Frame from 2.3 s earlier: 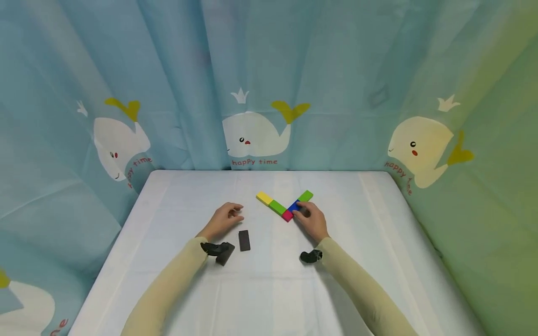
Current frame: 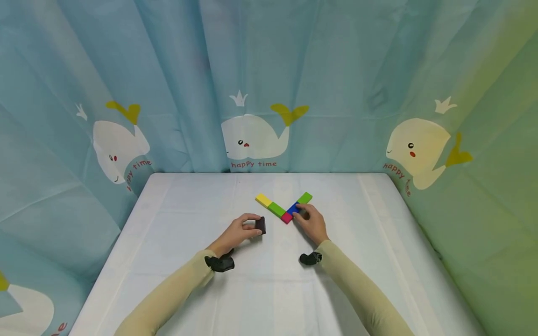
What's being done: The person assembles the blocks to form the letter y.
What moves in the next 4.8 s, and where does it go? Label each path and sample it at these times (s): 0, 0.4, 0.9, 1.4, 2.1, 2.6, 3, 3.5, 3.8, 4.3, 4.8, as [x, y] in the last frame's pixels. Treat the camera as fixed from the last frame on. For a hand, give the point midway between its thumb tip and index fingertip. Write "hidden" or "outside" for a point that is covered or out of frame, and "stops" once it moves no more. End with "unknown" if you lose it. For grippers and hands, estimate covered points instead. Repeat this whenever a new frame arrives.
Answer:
dark brown rectangular block: [261, 225] [265, 220] [271, 223] [275, 224] stops
left hand: [271, 224] [275, 218] [283, 222] [286, 227] [289, 227] [289, 228] [290, 227] [290, 227] [290, 227] [289, 226] [270, 225]

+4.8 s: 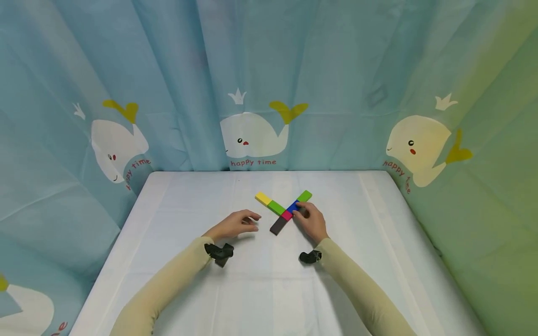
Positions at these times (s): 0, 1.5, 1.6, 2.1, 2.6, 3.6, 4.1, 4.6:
dark brown rectangular block: [223, 259] [232, 250] [234, 247] [240, 244] [247, 244] [261, 241] [263, 241] [266, 240]
left hand: [269, 224] [242, 247] [246, 244] [254, 244] [261, 243] [274, 239] stops

